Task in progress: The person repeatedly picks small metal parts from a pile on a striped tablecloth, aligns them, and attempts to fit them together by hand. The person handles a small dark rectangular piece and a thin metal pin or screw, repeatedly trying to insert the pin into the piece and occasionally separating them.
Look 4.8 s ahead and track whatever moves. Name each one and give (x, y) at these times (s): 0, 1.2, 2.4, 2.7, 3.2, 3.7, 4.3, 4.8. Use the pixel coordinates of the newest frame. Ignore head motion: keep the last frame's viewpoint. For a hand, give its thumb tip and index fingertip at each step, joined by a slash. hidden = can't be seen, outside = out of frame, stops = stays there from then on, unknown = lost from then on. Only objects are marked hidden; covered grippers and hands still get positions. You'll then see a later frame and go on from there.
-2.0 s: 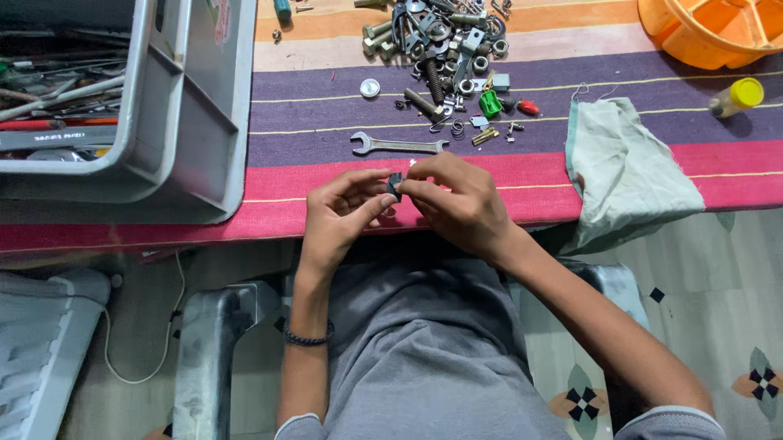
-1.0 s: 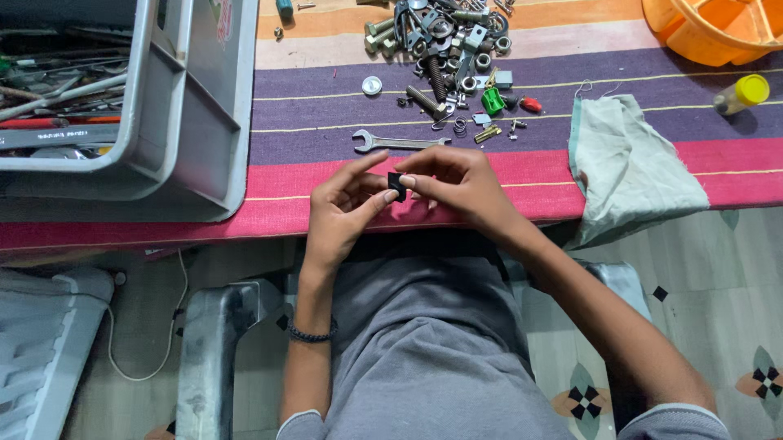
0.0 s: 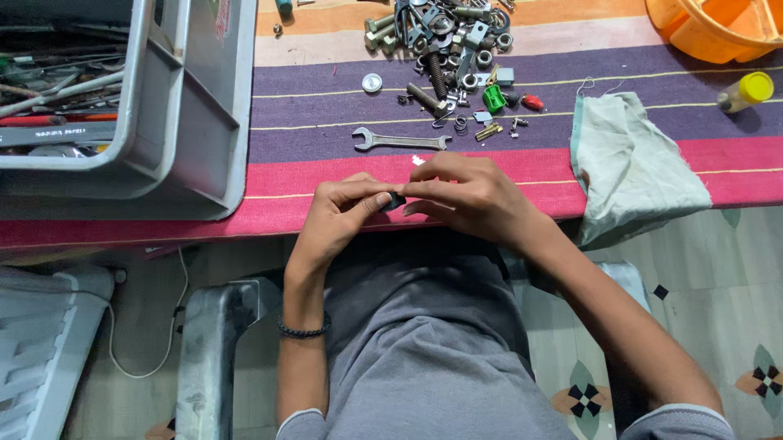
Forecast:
small dark rectangular metal piece: (393, 200) (393, 180) (394, 176) (397, 179) hidden hidden hidden hidden
left hand: (389, 199)/(399, 187) (407, 186)/(403, 190) (401, 188)/(400, 180) (405, 189)/(402, 183) (403, 188)/(405, 183) (403, 205)/(405, 195) (343, 202)/(345, 177) (335, 199)/(337, 181)
right hand: (415, 212)/(406, 190) (415, 171)/(423, 167) (408, 193)/(402, 173) (409, 195)/(408, 176) (412, 187)/(414, 174) (416, 198)/(424, 192) (435, 144)/(446, 127) (401, 151)/(411, 135)

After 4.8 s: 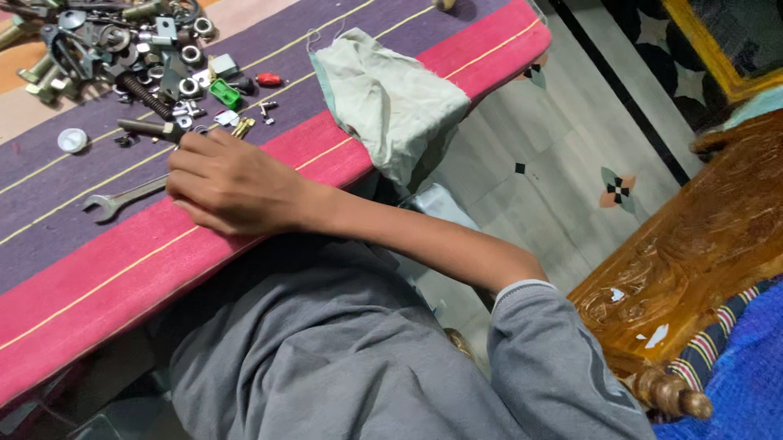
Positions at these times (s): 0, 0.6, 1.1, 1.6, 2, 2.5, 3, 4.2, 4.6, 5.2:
left hand: (120, 300)/(117, 278) (205, 224)/(219, 221) (217, 212)/(230, 205) (224, 202)/(228, 189) (223, 199)/(232, 195) (210, 202)/(218, 192) (218, 205)/(229, 198) (225, 199)/(238, 202) (213, 198)/(231, 210) (210, 196)/(234, 213)
right hand: (188, 211)/(186, 193) (210, 234)/(217, 225) (216, 217)/(222, 211) (221, 202)/(228, 196) (220, 207)/(231, 201) (221, 192)/(223, 185) (219, 209)/(232, 197) (221, 190)/(242, 189) (220, 189)/(246, 195) (228, 176)/(249, 197)

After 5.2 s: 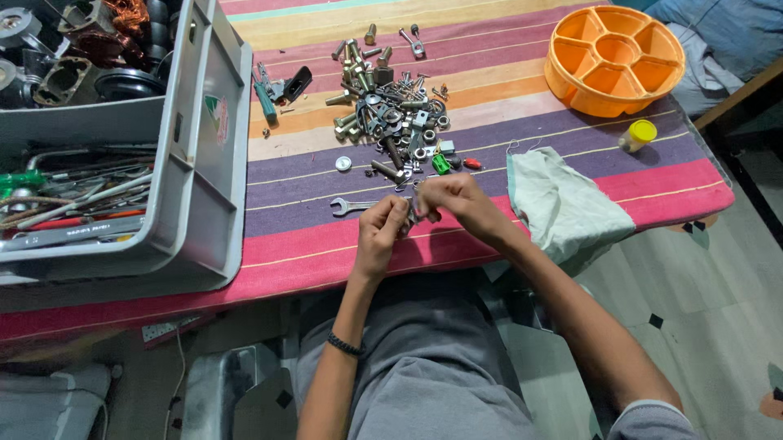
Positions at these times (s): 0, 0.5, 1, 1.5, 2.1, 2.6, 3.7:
small dark rectangular metal piece: (409, 214) (406, 218) (413, 232) (406, 206) (407, 229) (398, 204) (392, 203)
left hand: (400, 204)/(408, 222) (402, 206)/(407, 223) (405, 216)/(413, 233) (423, 214)/(412, 218) (401, 220)/(409, 233) (395, 207)/(404, 219) (389, 208)/(392, 200)
right hand: (425, 192)/(429, 213) (409, 218)/(420, 215) (421, 219)/(433, 230) (417, 201)/(426, 212) (414, 212)/(423, 230) (466, 151)/(459, 180) (412, 212)/(403, 199)

